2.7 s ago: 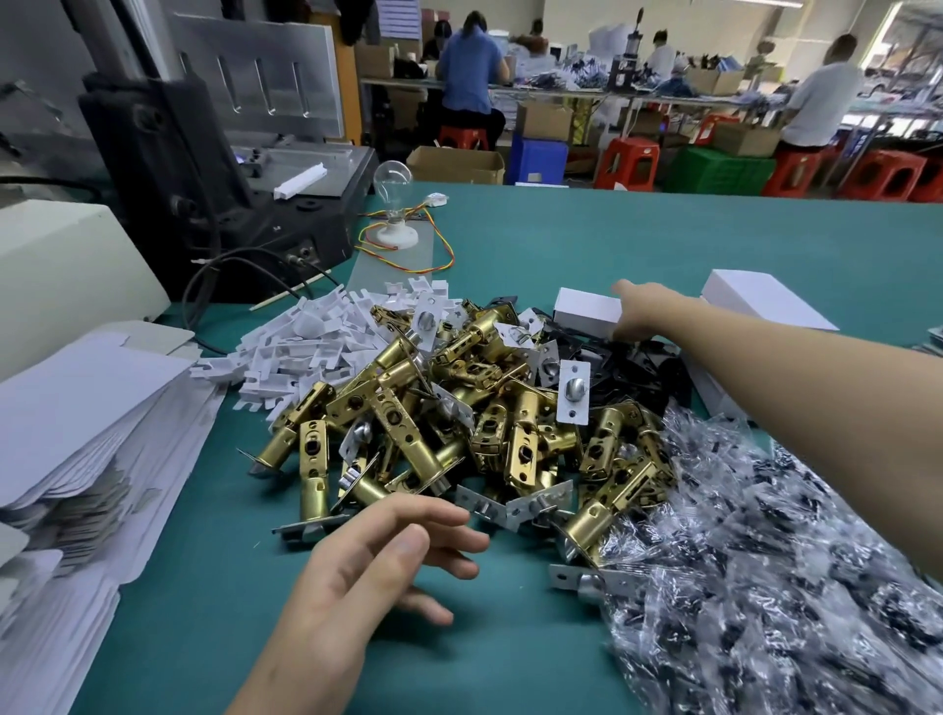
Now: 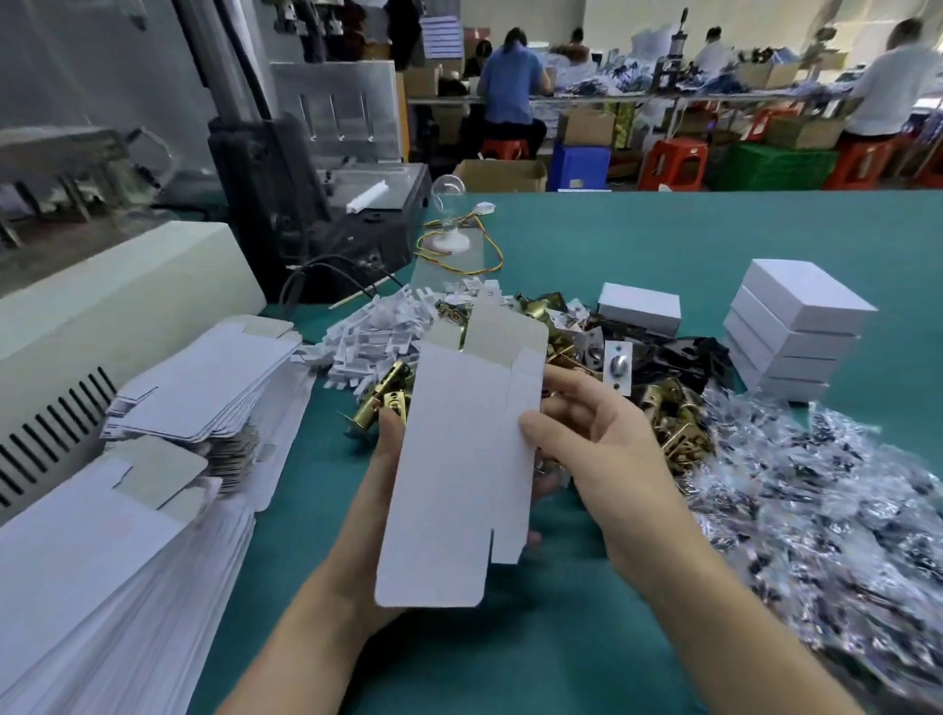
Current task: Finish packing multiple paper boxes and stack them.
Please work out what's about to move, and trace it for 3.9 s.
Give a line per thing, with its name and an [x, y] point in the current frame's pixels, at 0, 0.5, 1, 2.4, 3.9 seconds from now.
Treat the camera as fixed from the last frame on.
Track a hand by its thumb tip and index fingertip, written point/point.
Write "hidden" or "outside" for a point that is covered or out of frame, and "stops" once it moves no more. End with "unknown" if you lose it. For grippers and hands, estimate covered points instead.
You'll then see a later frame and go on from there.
white paper box: [463, 450] [487, 498] [493, 494] [506, 507] [529, 569]
right hand: [528, 418]/[529, 366] [517, 442]/[515, 408] [538, 433]/[590, 387] [540, 426]/[521, 402] [511, 447]/[505, 432]

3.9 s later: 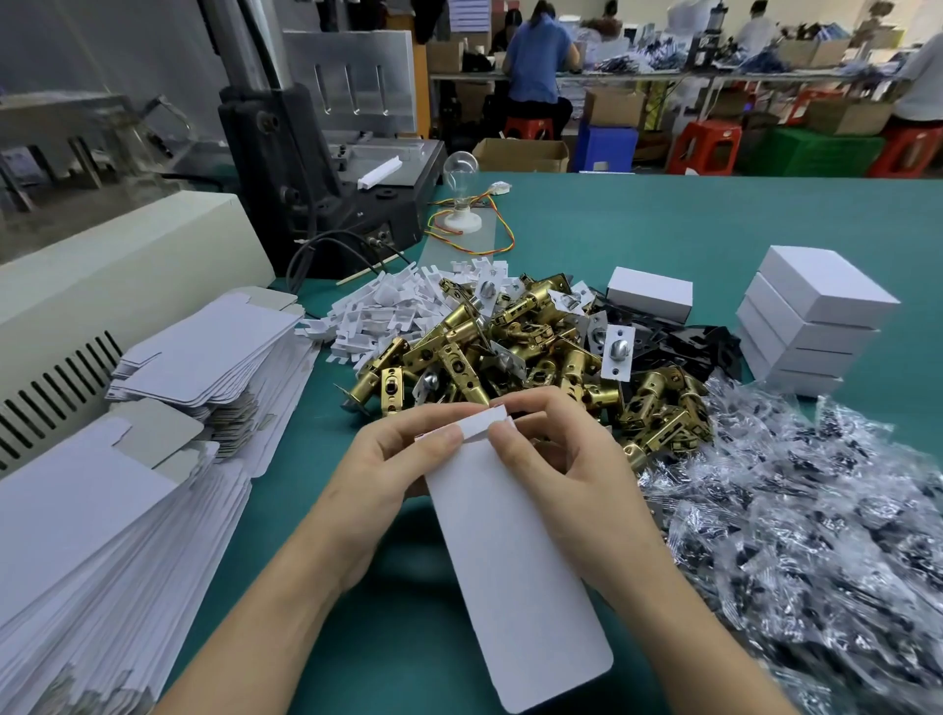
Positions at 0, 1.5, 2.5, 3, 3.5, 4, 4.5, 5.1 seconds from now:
white paper box: [508, 545] [521, 548] [442, 460] [482, 416] [518, 483] [523, 489] [523, 483] [510, 472]
brass door latch: [617, 352] [617, 352] [617, 352] [617, 352] [617, 352] [615, 359] [627, 235] [559, 331]
left hand: [459, 427]/[486, 408] [474, 426]/[495, 418] [421, 395]/[442, 412] [441, 419]/[472, 407] [507, 521]/[508, 483] [512, 525]/[511, 482] [509, 520]/[512, 479] [505, 505]/[509, 456]
right hand: [497, 425]/[493, 410] [509, 419]/[512, 421] [493, 454]/[489, 367] [496, 437]/[505, 408] [616, 359]/[577, 384] [580, 323]/[638, 323] [656, 229]/[648, 249] [523, 389]/[540, 326]

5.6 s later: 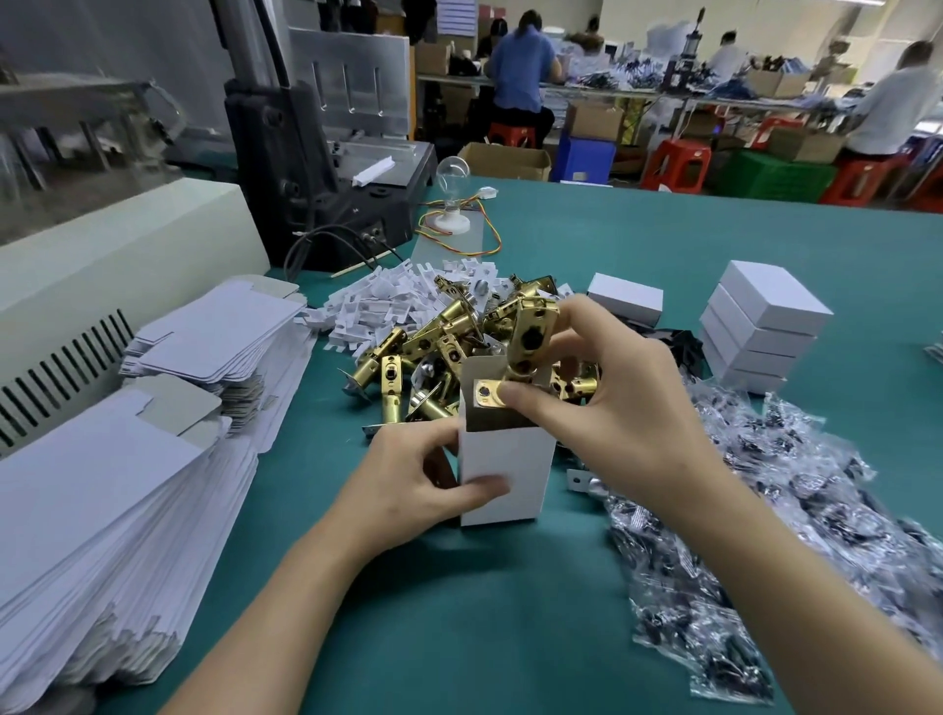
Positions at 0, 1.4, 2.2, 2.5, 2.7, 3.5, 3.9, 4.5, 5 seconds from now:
white paper box: [504, 451] [504, 450] [507, 452] [509, 452] [511, 451] [517, 437] [518, 436] [517, 449] [516, 447]
brass door latch: [522, 351] [524, 414] hidden hidden hidden hidden hidden hidden hidden
white plastic insert: hidden hidden hidden hidden hidden hidden [379, 294] [513, 390] [487, 415]
left hand: [506, 478]/[507, 442] [497, 480]/[502, 448] [505, 486]/[497, 463] [357, 327]/[389, 402] [362, 298]/[370, 294] [359, 295]/[371, 291] [388, 294]/[394, 270] [502, 372]/[511, 370] [467, 394]/[469, 396]
right hand: [499, 392]/[531, 355] [530, 423]/[529, 416] [502, 432]/[519, 425] [479, 428]/[490, 419] [474, 442]/[483, 412] [484, 460]/[517, 346] [490, 447]/[519, 341] [494, 443]/[520, 343] [504, 441]/[523, 350]

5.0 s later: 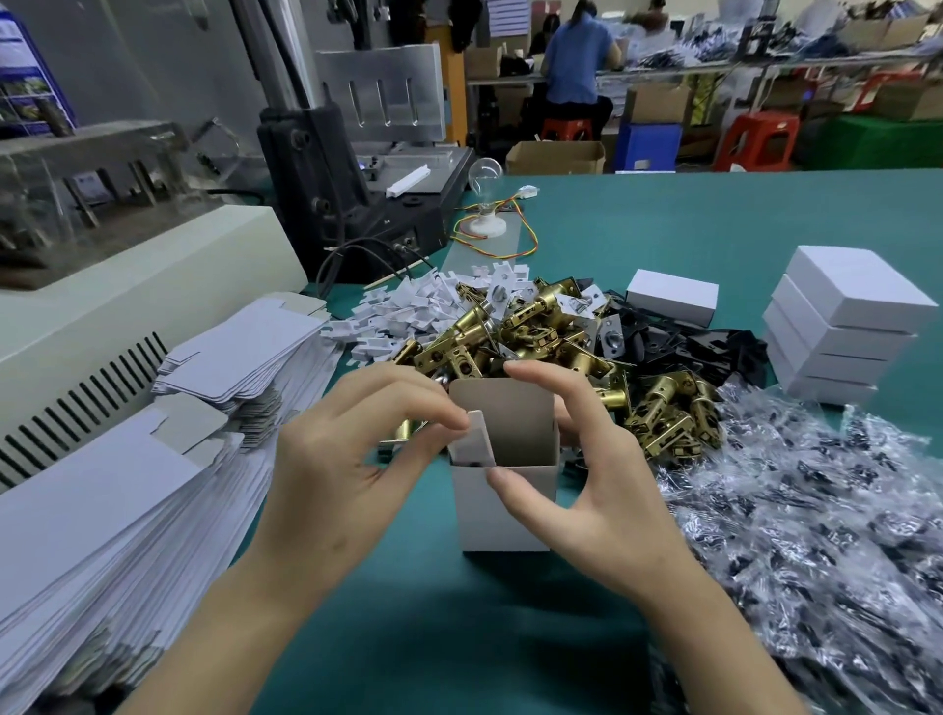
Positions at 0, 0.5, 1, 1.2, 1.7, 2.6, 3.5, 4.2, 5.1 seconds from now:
white plastic insert: [470, 439] [520, 440] [492, 417] [490, 441] hidden hidden hidden hidden hidden
black strike plate: hidden hidden hidden hidden hidden hidden [648, 298] [503, 379] hidden
left hand: [448, 416]/[450, 418] [502, 412]/[504, 423] [484, 388]/[481, 393] [487, 407]/[487, 416] [505, 460]/[461, 368] [530, 512]/[539, 466] [528, 503]/[530, 451] [529, 485]/[515, 412] [525, 488]/[512, 424]
right hand: [493, 467]/[511, 366] [494, 462]/[510, 360] [496, 467]/[515, 361] [498, 466]/[514, 361] [511, 456]/[521, 360] [711, 327]/[721, 336] [672, 279]/[644, 266] [516, 360]/[523, 360] [456, 420]/[473, 424]

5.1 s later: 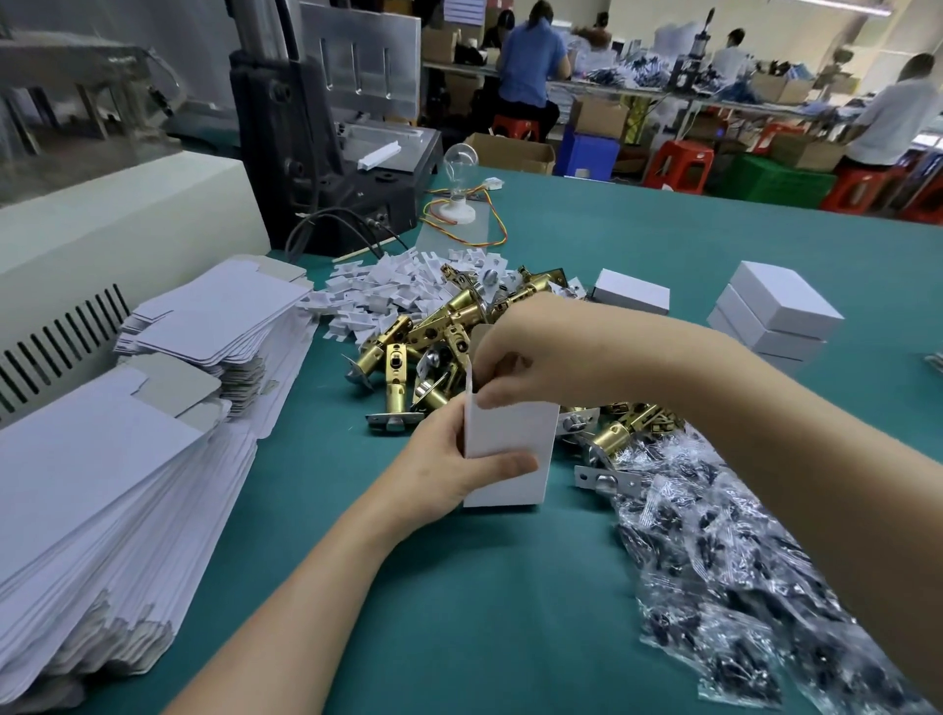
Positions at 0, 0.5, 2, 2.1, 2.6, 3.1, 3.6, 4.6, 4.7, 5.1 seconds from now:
white paper box: [507, 438] [512, 426] [510, 429] [510, 427] [508, 422] [510, 427] [518, 440] [522, 453] stops
left hand: [540, 455]/[523, 397] [538, 466]/[533, 411] [532, 470]/[525, 417] [533, 466]/[530, 409] [508, 402]/[466, 343] [480, 377]/[493, 372] [478, 387]/[471, 329] [496, 400]/[516, 390] [492, 396]/[518, 386] [480, 395]/[516, 386]
right hand: [476, 391]/[488, 396] [624, 465]/[616, 445] [556, 354]/[552, 365] [532, 354]/[531, 365] [528, 358]/[523, 342] [540, 379]/[534, 383] [553, 398]/[543, 398] [549, 405]/[529, 390] [548, 405]/[527, 388] [549, 409]/[527, 379]

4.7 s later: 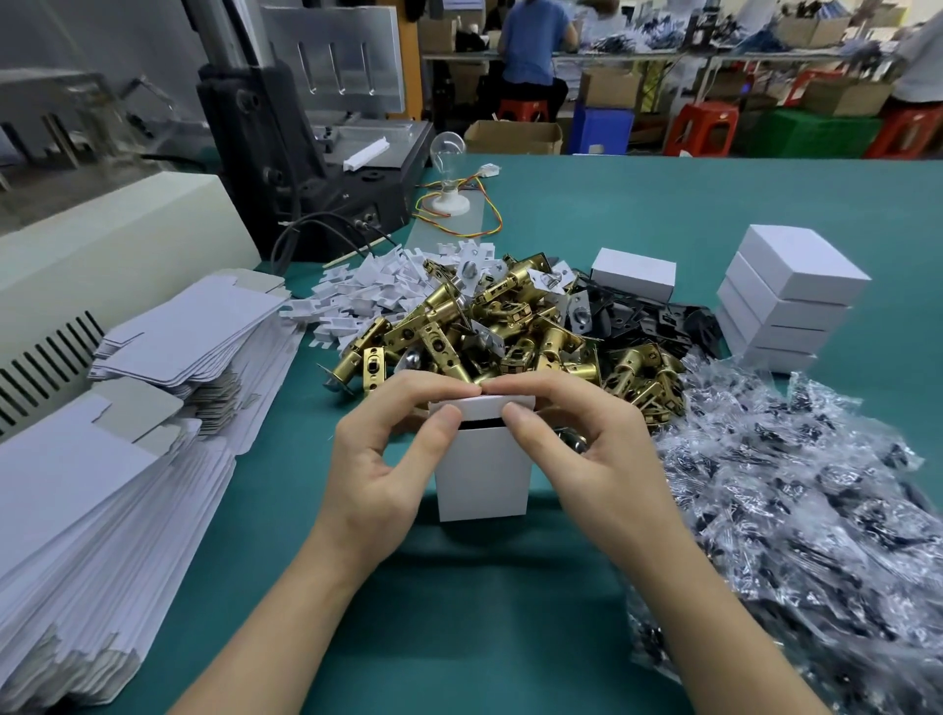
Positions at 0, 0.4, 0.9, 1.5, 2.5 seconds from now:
white paper box: [483, 461] [483, 461] [481, 463] [479, 460] [440, 454]
left hand: [448, 401]/[476, 388] [436, 400]/[476, 388] [446, 409]/[478, 392] [462, 435]/[479, 415] [440, 404]/[469, 412]
right hand: [512, 406]/[487, 389] [517, 410]/[489, 379] [519, 419]/[493, 381] [514, 421]/[485, 393] [469, 479]/[407, 359]

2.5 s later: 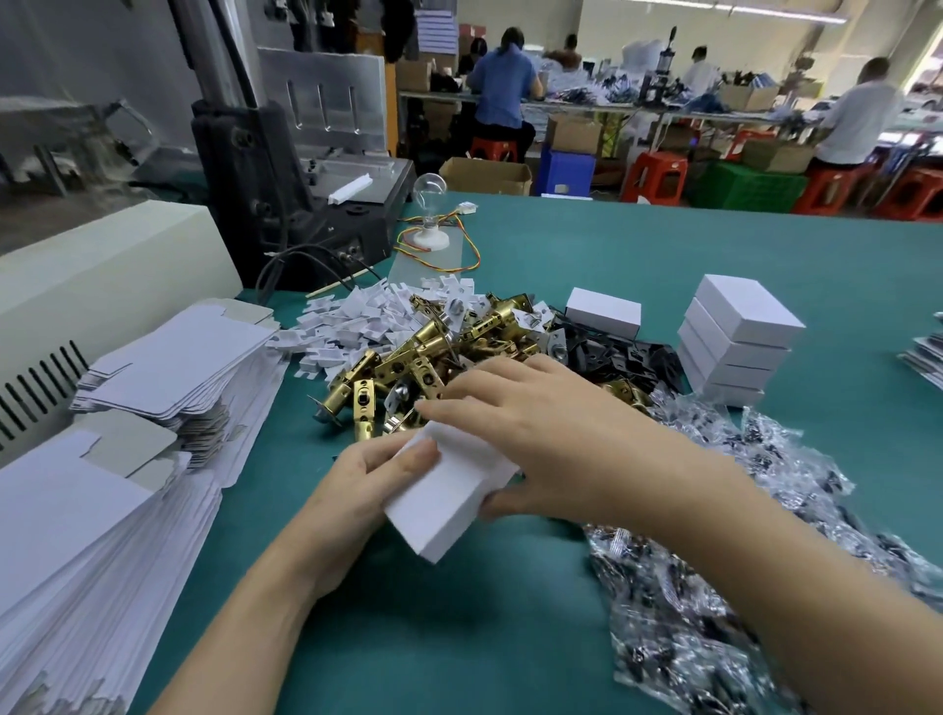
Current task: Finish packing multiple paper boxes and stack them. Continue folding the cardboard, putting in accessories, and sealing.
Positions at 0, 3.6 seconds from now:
white paper box: [449, 486] [549, 296]
flat white box blank: [59, 509] [120, 206]
left hand: [439, 438]/[461, 445] [380, 406]/[401, 397]
right hand: [466, 509]/[409, 395] [333, 206]/[359, 138]

